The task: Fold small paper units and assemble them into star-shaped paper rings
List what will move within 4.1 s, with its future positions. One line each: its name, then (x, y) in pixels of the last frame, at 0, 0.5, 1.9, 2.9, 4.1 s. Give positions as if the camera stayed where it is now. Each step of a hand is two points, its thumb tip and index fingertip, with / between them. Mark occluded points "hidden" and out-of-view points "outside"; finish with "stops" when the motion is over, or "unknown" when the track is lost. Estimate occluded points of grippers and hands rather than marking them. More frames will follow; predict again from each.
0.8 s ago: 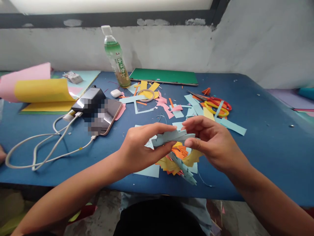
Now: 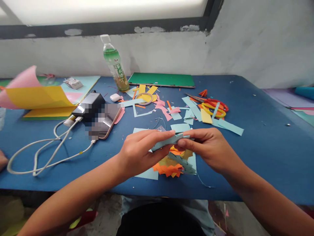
left hand: (170, 144)/(174, 138) (171, 164)/(169, 173) (174, 168)/(176, 164) (169, 145)/(172, 131) (171, 137)/(172, 124)
right hand: (175, 146)/(172, 142) (189, 168)/(180, 166) (194, 168)/(185, 173) (183, 142)/(176, 154) (179, 133)/(178, 148)

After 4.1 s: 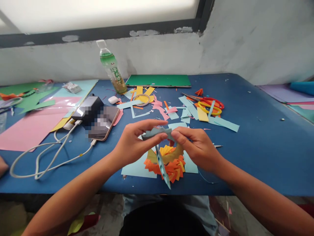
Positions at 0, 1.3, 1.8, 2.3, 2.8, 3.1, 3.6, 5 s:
chain of interlinked blue, yellow and orange paper star rings: (165, 156) (164, 147) (164, 144) (164, 147) (165, 147) (165, 147) (168, 145) (169, 145)
left hand: (166, 136)/(167, 123) (167, 147)/(171, 142) (164, 136)/(166, 129) (164, 138)/(170, 124) (166, 140)/(173, 127) (166, 141)/(174, 128) (167, 143)/(170, 143) (165, 155)/(168, 160)
right hand: (173, 132)/(174, 147) (182, 129)/(180, 125) (183, 126)/(183, 120) (174, 134)/(173, 129) (172, 133)/(176, 132) (170, 136)/(176, 130) (173, 145)/(172, 134) (182, 159)/(174, 165)

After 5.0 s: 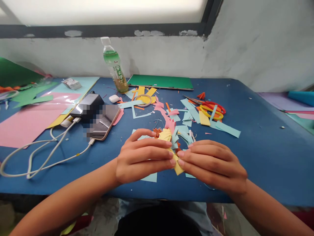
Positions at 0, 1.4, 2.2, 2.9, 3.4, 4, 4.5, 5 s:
chain of interlinked blue, yellow and orange paper star rings: (174, 149) (172, 149) (165, 152) (168, 141) (183, 126) (194, 116) (180, 111) (170, 112)
left hand: (170, 160)/(173, 166) (169, 153)/(174, 155) (170, 138)/(172, 135) (166, 131)/(166, 133) (155, 123)/(166, 123) (175, 143)/(175, 132) (151, 114)/(151, 119) (154, 114)/(150, 111)
right hand: (188, 165)/(179, 171) (181, 159)/(178, 159) (176, 134)/(172, 145) (184, 125)/(181, 134) (200, 119)/(195, 119) (215, 113)/(207, 112) (221, 99)/(214, 103) (201, 104)/(198, 106)

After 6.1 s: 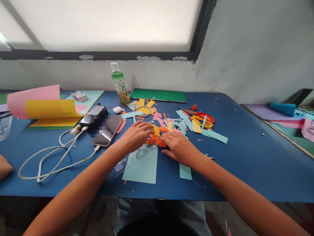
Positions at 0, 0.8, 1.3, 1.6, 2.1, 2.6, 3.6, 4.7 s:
chain of interlinked blue, yellow and orange paper star rings: (158, 134) (162, 137) (166, 139) (166, 140) (166, 143) (165, 143) (167, 143) (167, 145)
left hand: (147, 136)/(153, 135) (156, 132)/(160, 129) (159, 132)/(163, 130) (162, 135)/(165, 132) (163, 135)/(165, 132) (162, 133)/(164, 130) (162, 134)/(167, 129) (166, 137)/(166, 135)
right hand: (163, 148)/(159, 139) (170, 134)/(167, 131) (173, 131)/(171, 128) (172, 133)/(169, 130) (173, 134)/(171, 130) (172, 135)/(170, 131) (175, 132)/(173, 129) (172, 135)/(168, 132)

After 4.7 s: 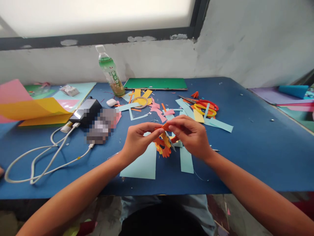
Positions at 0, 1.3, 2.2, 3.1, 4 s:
chain of interlinked blue, yellow and orange paper star rings: (165, 139) (163, 140) (159, 149) (165, 138) (166, 139)
left hand: (163, 131)/(163, 128) (163, 129)/(160, 129) (162, 135)/(163, 135) (166, 132)/(164, 130) (163, 131)/(161, 125)
right hand: (171, 129)/(166, 125) (168, 130)/(163, 125) (166, 137)/(160, 134) (169, 128)/(162, 126) (172, 128)/(168, 122)

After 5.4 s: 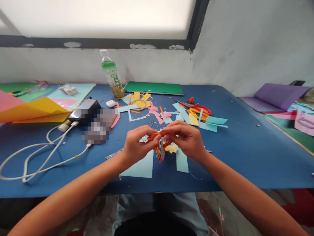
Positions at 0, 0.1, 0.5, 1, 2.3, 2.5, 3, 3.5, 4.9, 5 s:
chain of interlinked blue, yellow and orange paper star rings: (163, 144) (162, 144) (161, 136) (160, 150) (160, 148) (161, 150) (160, 148) (159, 148) (164, 136) (163, 135)
left hand: (160, 135)/(157, 139) (157, 132)/(155, 136) (161, 137)/(166, 128) (160, 136)/(165, 128) (160, 137)/(165, 131) (162, 139)/(167, 133) (159, 136)/(167, 129) (164, 138)/(164, 128) (165, 138)/(168, 131) (163, 131)/(166, 126)
right hand: (166, 137)/(163, 131) (167, 133)/(164, 130) (157, 144)/(162, 127) (165, 135)/(164, 129) (165, 135)/(163, 128) (165, 138)/(162, 126) (169, 131)/(165, 133) (169, 134)/(165, 133) (172, 136)/(169, 136) (172, 130)/(169, 128)

